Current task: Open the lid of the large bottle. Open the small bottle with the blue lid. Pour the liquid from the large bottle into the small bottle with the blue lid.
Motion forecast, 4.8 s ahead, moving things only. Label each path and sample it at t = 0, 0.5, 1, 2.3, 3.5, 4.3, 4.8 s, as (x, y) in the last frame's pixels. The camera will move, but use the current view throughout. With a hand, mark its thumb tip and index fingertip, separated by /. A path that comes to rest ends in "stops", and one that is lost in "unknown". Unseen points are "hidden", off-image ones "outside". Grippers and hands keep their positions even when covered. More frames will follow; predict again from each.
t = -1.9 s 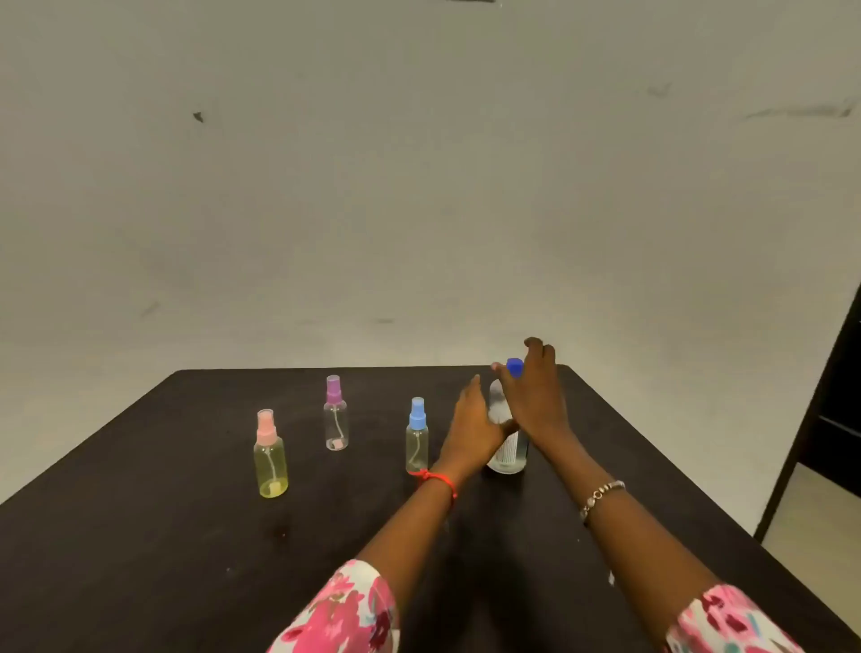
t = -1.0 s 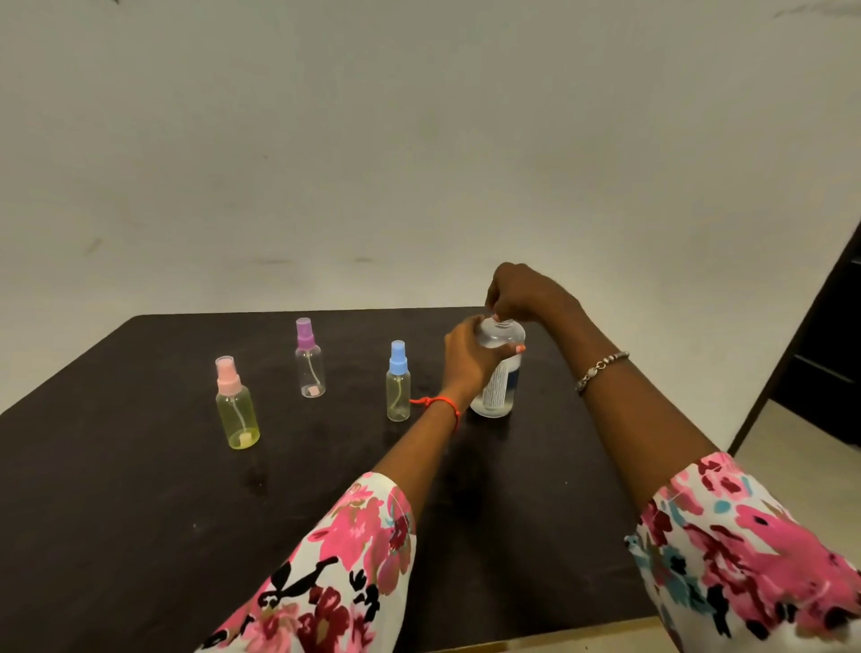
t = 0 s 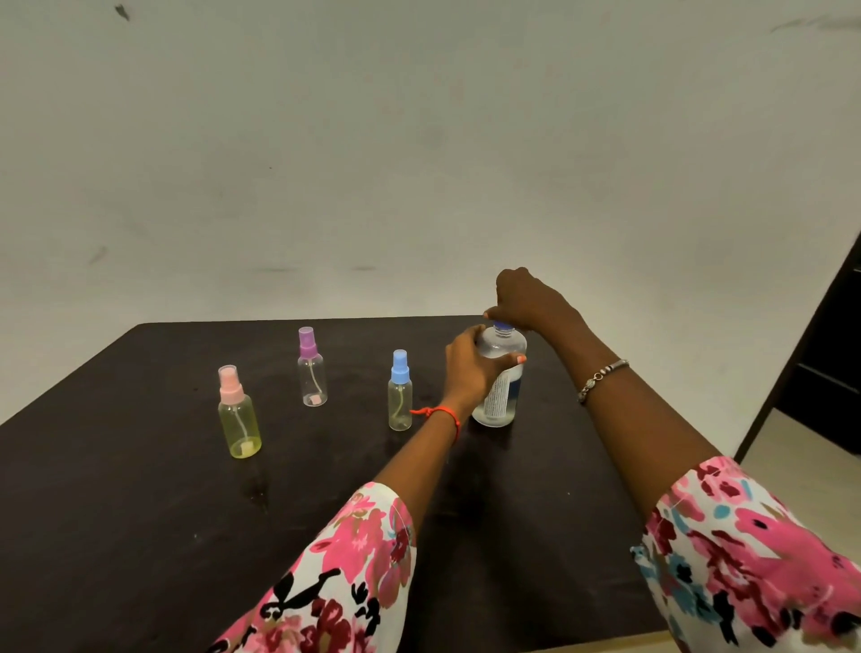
dark blue screw cap: (503, 323) (538, 339) (543, 442) hidden (544, 448) stops
small yellowish clear bottle: (400, 405) (400, 405) (400, 405) (397, 403) (366, 404) (384, 403) (388, 404)
light blue spray top: (400, 366) (400, 366) (400, 366) (401, 381) (448, 406) (419, 468) (419, 468)
left hand: (521, 353)/(493, 333) (520, 358)/(485, 329) (498, 406)/(453, 358) (417, 399)/(404, 389) (384, 402)/(375, 393) (401, 402)/(389, 393) (408, 404)/(397, 392)
right hand: (491, 316)/(500, 307) (533, 346)/(535, 335) (533, 457)/(547, 430) (380, 372)/(406, 367) (447, 407)/(456, 400) (475, 387)/(487, 406) (466, 373)/(515, 349)

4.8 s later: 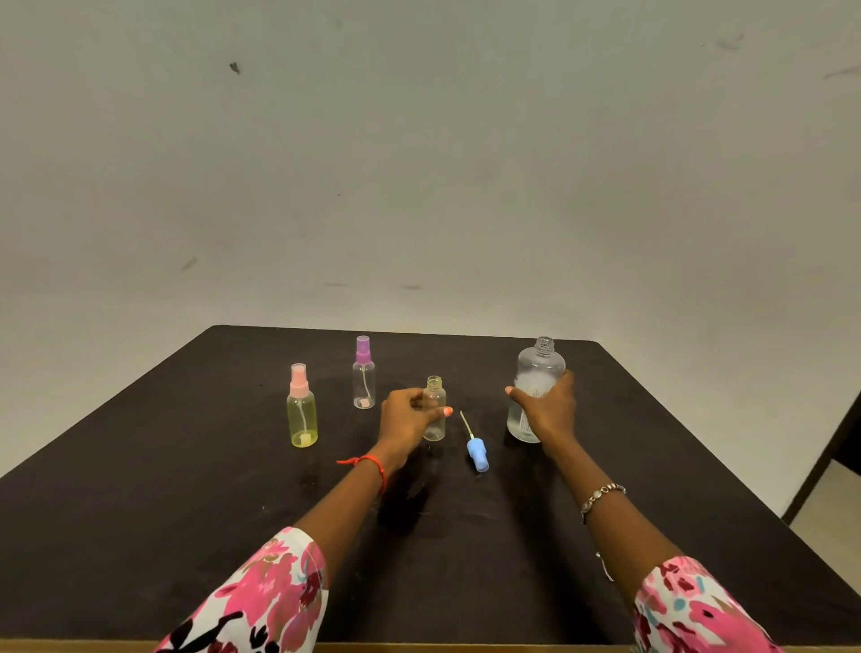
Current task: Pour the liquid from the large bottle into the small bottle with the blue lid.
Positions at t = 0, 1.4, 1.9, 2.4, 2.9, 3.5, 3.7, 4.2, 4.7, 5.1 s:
large clear bottle: (535, 393) (519, 380) (513, 354) (515, 324) (511, 308) (515, 301) (514, 299) (515, 292) stops
small yellowish clear bottle: (433, 411) (421, 414) (421, 400) (427, 368) (424, 357) stops
left hand: (451, 412)/(441, 401) (438, 414)/(430, 402) (439, 400)/(431, 383) (447, 372)/(425, 347) (443, 359)/(417, 334) (449, 354)/(422, 330) (446, 353)/(421, 328) (444, 353)/(417, 328) (447, 355)/(422, 331) (448, 356)/(424, 333)
right hand: (506, 389)/(554, 370) (490, 388)/(527, 349) (483, 380)/(514, 322) (499, 356)/(500, 292) (500, 341)/(489, 276) (505, 334)/(486, 270) (501, 333)/(486, 266) stops

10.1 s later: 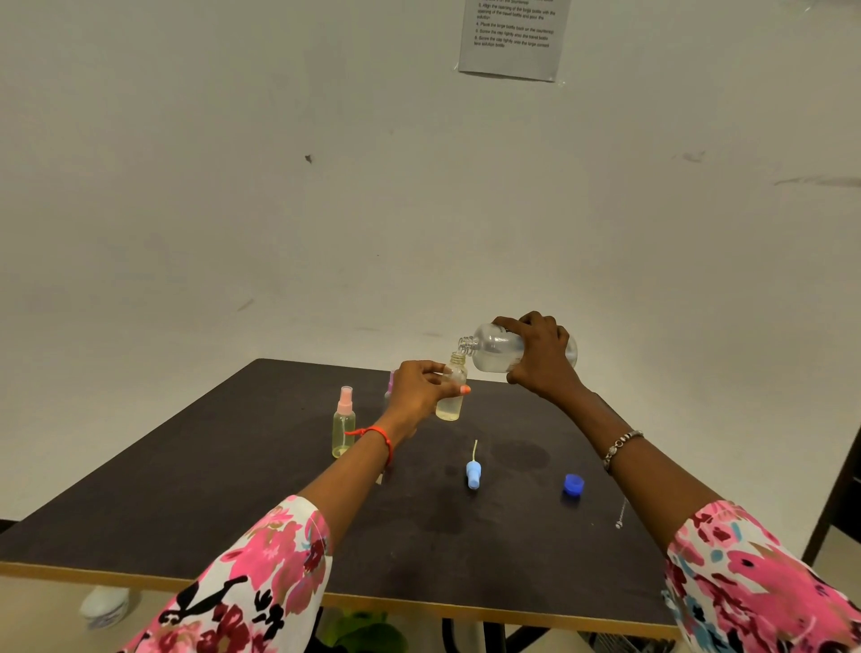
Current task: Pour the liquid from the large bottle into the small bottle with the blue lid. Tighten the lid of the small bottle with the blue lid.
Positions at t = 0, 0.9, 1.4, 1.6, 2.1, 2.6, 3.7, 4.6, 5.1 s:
large clear bottle: (519, 349) (521, 348) (519, 347) (518, 348) (516, 347) (513, 354) (519, 423) stops
small yellowish clear bottle: (452, 389) (454, 390) (451, 390) (451, 389) (451, 389) (450, 392) (420, 421) (417, 419) (439, 414)
light blue spray top: (474, 473) (474, 473) (474, 473) (474, 473) (474, 473) (474, 473) (474, 473) (486, 359) (466, 325)
left hand: (465, 387)/(444, 369) (468, 388)/(446, 370) (465, 388)/(443, 369) (466, 387)/(444, 368) (464, 388)/(444, 370) (465, 391)/(447, 374) (432, 422)/(420, 406) (430, 419)/(417, 401) (453, 413)/(435, 394)
right hand: (511, 375)/(497, 324) (513, 375)/(498, 324) (511, 375)/(495, 325) (511, 374)/(494, 323) (510, 373)/(493, 323) (504, 382)/(493, 326) (499, 424)/(538, 397) (477, 371)/(479, 365) (454, 335)/(460, 326)

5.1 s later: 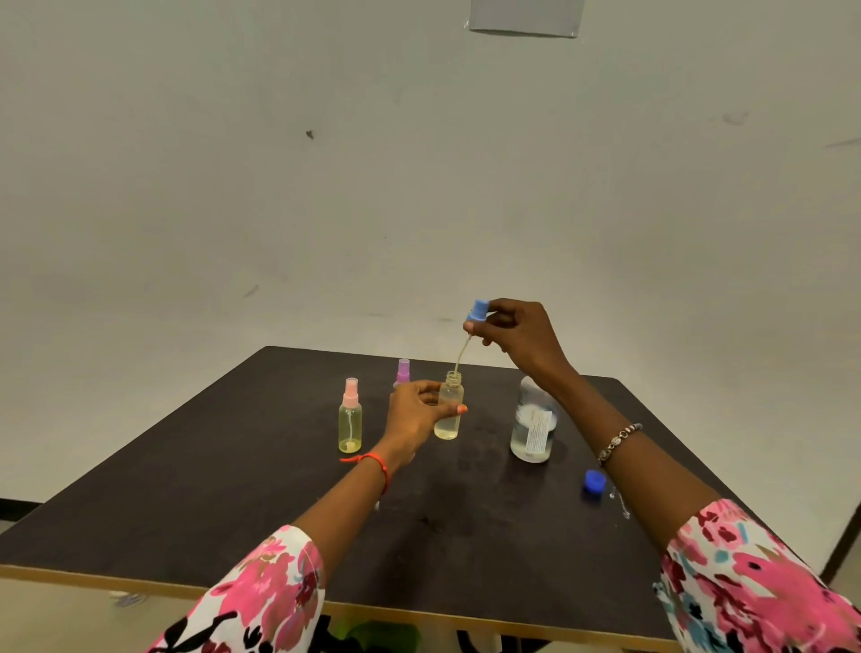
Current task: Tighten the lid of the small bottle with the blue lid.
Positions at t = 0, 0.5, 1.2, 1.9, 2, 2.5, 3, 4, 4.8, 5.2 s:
small yellowish clear bottle: (449, 408) (453, 400) (455, 395) (458, 388) (459, 385) (464, 380) (466, 371) (465, 382) (471, 406) (484, 433)
light blue spray top: (478, 314) (459, 358) (459, 347) (464, 343) (465, 339) (470, 334) (471, 325) (474, 336) (478, 364) (490, 396)
left hand: (464, 408)/(445, 386) (468, 400)/(451, 378) (470, 394)/(451, 374) (474, 385)/(458, 365) (475, 383)/(457, 363) (479, 375)/(464, 354) (482, 367)/(468, 347) (482, 379)/(473, 358) (485, 406)/(475, 385) (480, 448)/(456, 416)
right hand: (465, 324)/(472, 314) (445, 366)/(461, 367) (453, 356)/(454, 346) (453, 351)/(459, 343) (457, 348)/(457, 338) (463, 342)/(461, 333) (465, 331)/(460, 319) (451, 341)/(483, 356) (463, 376)/(470, 374) (473, 407)/(487, 412)

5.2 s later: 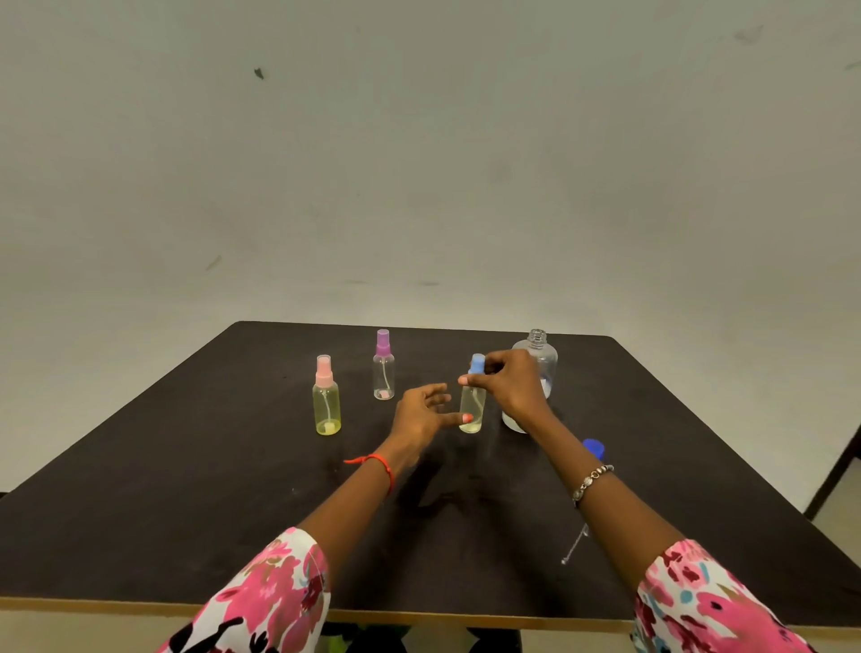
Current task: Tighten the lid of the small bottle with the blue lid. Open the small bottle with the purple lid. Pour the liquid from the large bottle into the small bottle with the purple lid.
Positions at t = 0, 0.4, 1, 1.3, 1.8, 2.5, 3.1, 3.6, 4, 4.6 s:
small clear bottle: (383, 377) (383, 377) (383, 377) (395, 375) (401, 373) (408, 392) (374, 396) (382, 395) stops
purple spray top: (382, 342) (382, 342) (382, 342) (398, 340) (399, 330) (418, 357) (438, 371) (428, 445) (425, 445) (435, 453)
left hand: (468, 423)/(443, 389) (459, 435)/(430, 398) (412, 384)/(357, 355) (390, 367)/(396, 363) (408, 366)/(405, 348) (421, 384)/(411, 364) (385, 388)/(372, 373) (394, 386)/(379, 371) stops
right hand: (460, 379)/(475, 383) (454, 384)/(470, 383) (400, 344)/(407, 314) (386, 355)/(399, 329) (403, 348)/(403, 346) (399, 347)/(417, 349) (434, 369)/(437, 367) (425, 441)/(429, 440) (417, 447)/(421, 426) (472, 400)/(473, 383)

